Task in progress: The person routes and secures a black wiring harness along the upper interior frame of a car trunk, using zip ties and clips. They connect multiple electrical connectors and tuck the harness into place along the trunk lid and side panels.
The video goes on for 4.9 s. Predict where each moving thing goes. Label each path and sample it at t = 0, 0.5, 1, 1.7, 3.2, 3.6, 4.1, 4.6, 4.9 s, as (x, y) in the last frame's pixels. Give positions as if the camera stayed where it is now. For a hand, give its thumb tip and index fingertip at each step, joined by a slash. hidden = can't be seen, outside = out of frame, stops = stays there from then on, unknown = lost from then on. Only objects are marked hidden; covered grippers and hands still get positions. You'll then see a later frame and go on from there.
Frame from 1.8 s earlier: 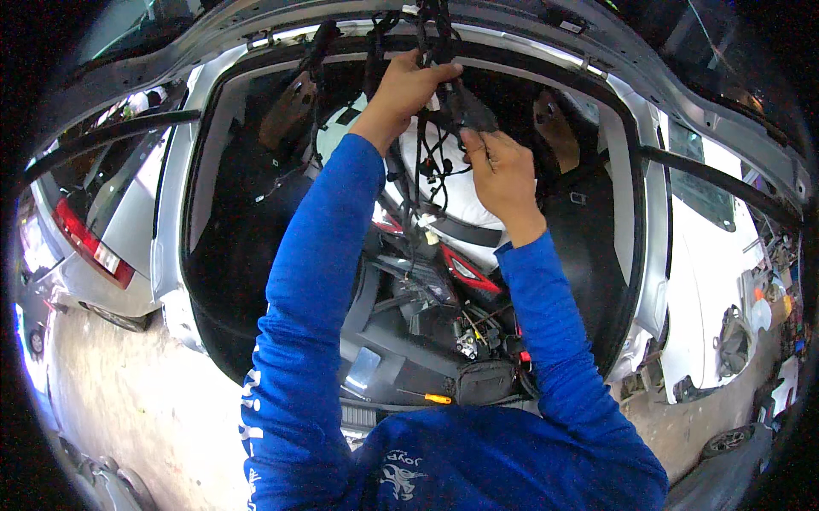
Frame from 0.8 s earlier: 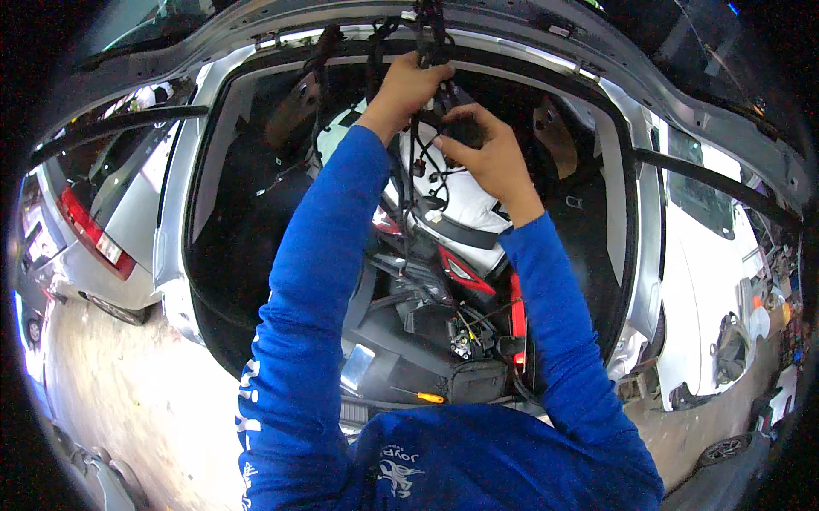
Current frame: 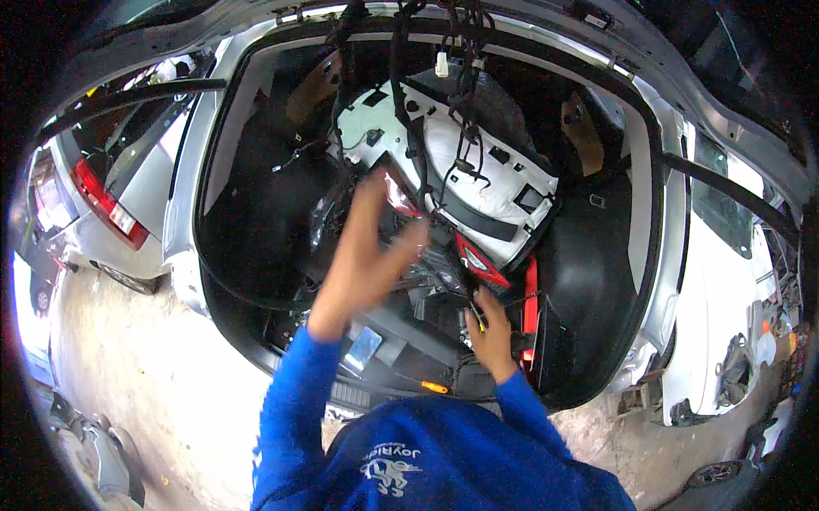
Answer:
black wiring harness: (463, 96) (463, 96) (463, 96) (463, 96) (416, 23) (433, 14) (439, 21) outside outside
left hand: (421, 225)/(393, 176) (435, 504)/(466, 498) outside (387, 314)/(432, 313) (389, 20)/(379, 11) (411, 43)/(417, 8) (416, 42)/(426, 23) (442, 8)/(428, 6) (433, 17)/(430, 15)
right hand: (469, 315)/(479, 293) (451, 407)/(452, 396) (438, 423)/(442, 414) (443, 265)/(451, 250) (440, 1)/(457, 6) (445, 15)/(451, 16) (437, 21)/(449, 13) (518, 5)/outside (530, 5)/outside

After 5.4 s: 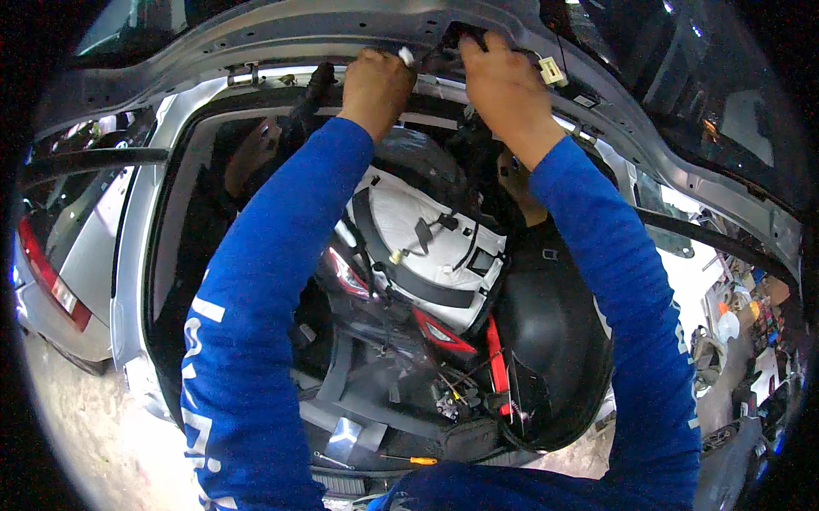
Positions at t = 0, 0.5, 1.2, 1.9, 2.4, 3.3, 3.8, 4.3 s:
black wiring harness: (471, 128) (478, 141) (474, 138) (449, 118) (471, 112) (466, 139) (516, 82) (448, 120)
left hand: (392, 80)/(389, 78) (393, 96)/(389, 97) (392, 92)/(371, 86) (387, 79)/(378, 72) (406, 83)/(397, 81) (388, 86)/(384, 83) (381, 103)/(376, 108) (389, 113)/(383, 108)
right hand: (473, 69)/(464, 38) (442, 63)/(482, 44) (444, 54)/(483, 38) (451, 41)/(471, 30) (455, 137)/(500, 94) (443, 67)/(434, 75) (499, 87)/(534, 69) (373, 79)/(397, 86)

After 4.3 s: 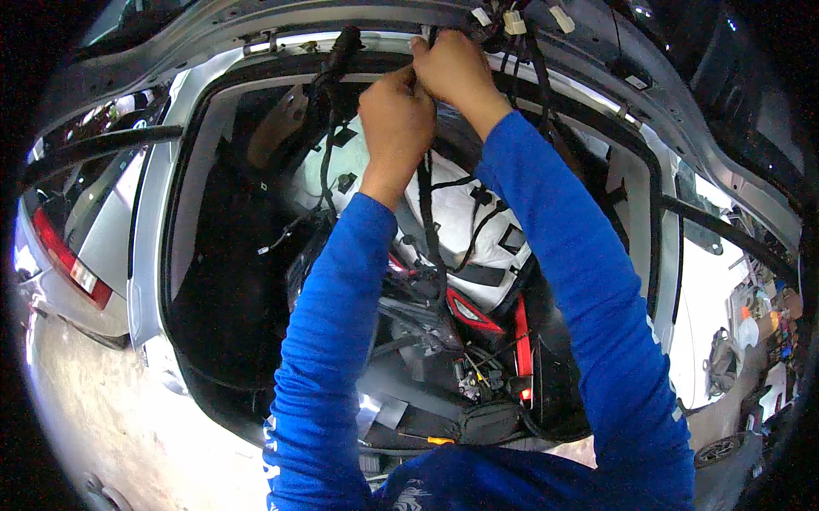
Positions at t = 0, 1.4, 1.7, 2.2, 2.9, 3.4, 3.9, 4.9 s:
black wiring harness: (493, 89) (533, 86) (494, 117) (506, 113) (503, 105) (498, 108) (504, 112) (498, 118)
left hand: (423, 81)/(417, 75) (399, 74)/(436, 32) (403, 68)/(435, 34) (401, 69)/(433, 38) (422, 67)/(428, 35) (422, 65)/(426, 37) (419, 63)/(424, 38) (421, 52)/(421, 40)
right hand: (405, 44)/(431, 52) (426, 59)/(445, 60) (479, 24)/(535, 12) (518, 11)/(556, 14) (510, 15)/(557, 16) (500, 10)/(526, 14) outside/(557, 7) (511, 3)/(522, 9)

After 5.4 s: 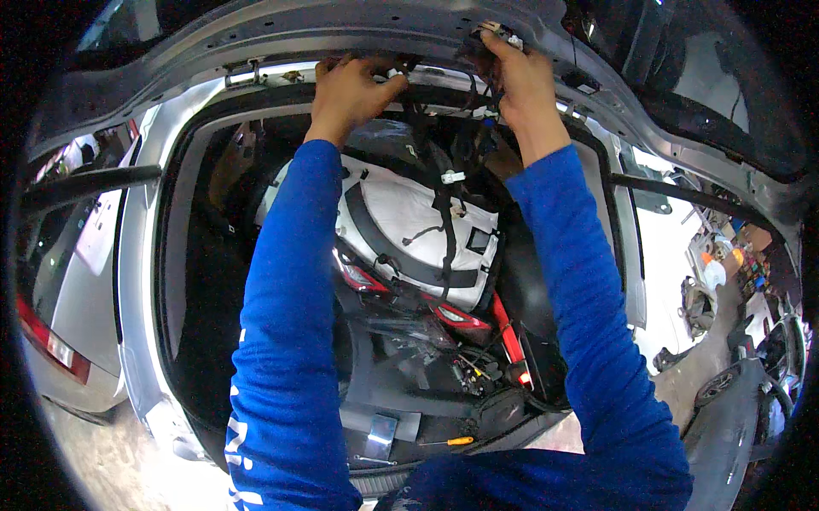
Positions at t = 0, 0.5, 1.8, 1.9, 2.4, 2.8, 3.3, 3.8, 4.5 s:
black wiring harness: (463, 128) (454, 126) (425, 113) (424, 110) (422, 126) (439, 128) (436, 127) (459, 138) (446, 147)
left hand: (401, 82)/(390, 68) (379, 80)/(365, 66) (367, 71)/(357, 64) (366, 69)/(356, 64) (382, 83)/(359, 71) (387, 88)/(367, 75) (382, 84)/(373, 80) (432, 96)/(423, 91) (387, 53)/(362, 63)
right hand: (482, 34)/(486, 29) (484, 42)/(480, 38) (468, 34)/(459, 33) (467, 32)/(459, 33) (441, 28)/(443, 32) (480, 42)/(453, 50) (483, 108)/(500, 98) (484, 106)/(502, 99) (492, 111)/(505, 100)

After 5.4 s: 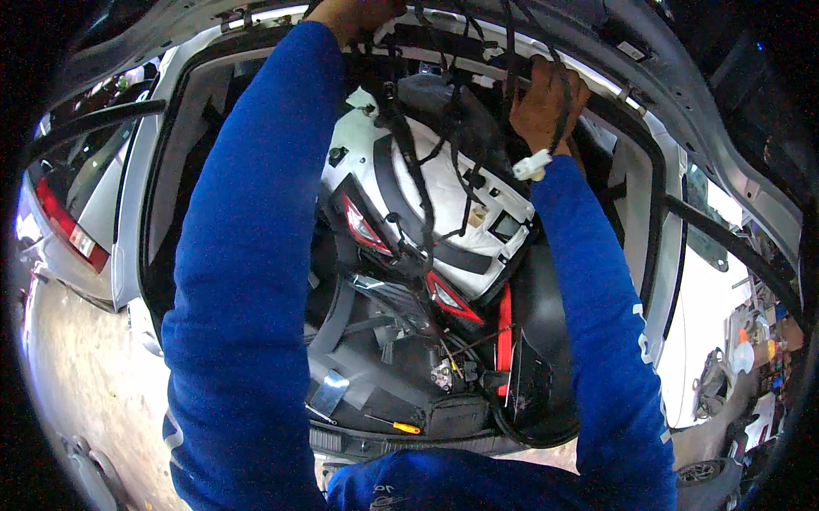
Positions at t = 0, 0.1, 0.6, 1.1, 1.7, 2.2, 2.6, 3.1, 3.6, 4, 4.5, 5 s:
black wiring harness: (448, 109) (452, 101) (446, 60) (452, 72) (449, 67) (447, 73) (414, 69) (418, 67) (428, 67) (420, 62) (418, 76) (420, 64)
left hand: (385, 13)/(388, 11) (389, 10)/(392, 7) (395, 17)/(379, 14) (407, 10)/(399, 4) (414, 13)/(400, 1) (422, 15)/(403, 8) outside (437, 10)/(410, 14) outside outside outside outside
right hand: (511, 79)/(534, 59) (512, 77)/(532, 58) outside outside/(440, 12) outside outside/(452, 6) (415, 18)/(424, 15) (431, 30)/(441, 9) outside (391, 27)/(394, 9) outside outside

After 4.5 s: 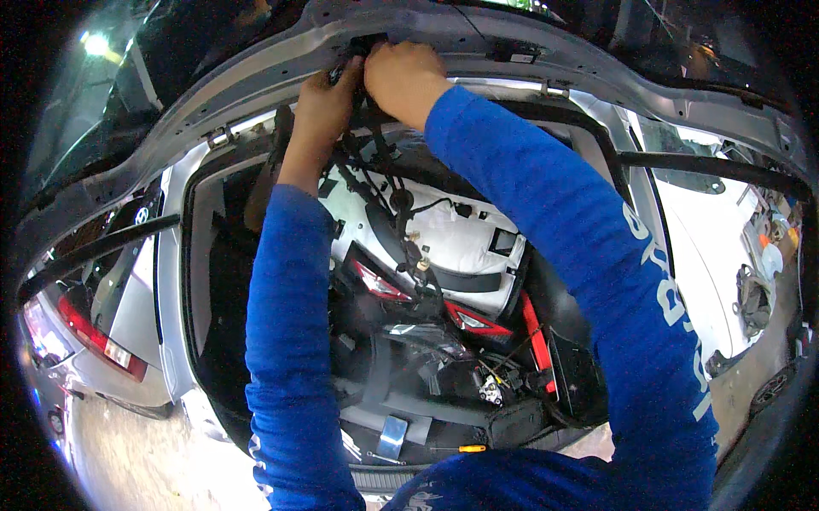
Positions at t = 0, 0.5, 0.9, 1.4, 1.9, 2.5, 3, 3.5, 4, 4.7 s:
black wiring harness: (377, 147) (375, 138) (370, 145) (355, 149) (361, 142) (406, 156) (416, 139) (454, 139) (444, 149) (431, 147)
left hand: (359, 61)/(353, 66) (349, 42)/(362, 48) (363, 54)/(374, 65) (358, 56)/(359, 73) (350, 46)/(370, 58) (385, 45)/(373, 64) (356, 96)/(341, 100) (347, 99)/(344, 103) (343, 112)/(325, 110) (337, 131)/(315, 133)
right hand: (379, 77)/(385, 66) (379, 63)/(371, 52) (373, 77)/(384, 70) (362, 82)/(352, 72) (368, 86)/(364, 54) (394, 33)/(393, 31) (366, 46)/(368, 55) (366, 61)/(397, 66) (369, 70)/(391, 78) (366, 80)/(393, 90)

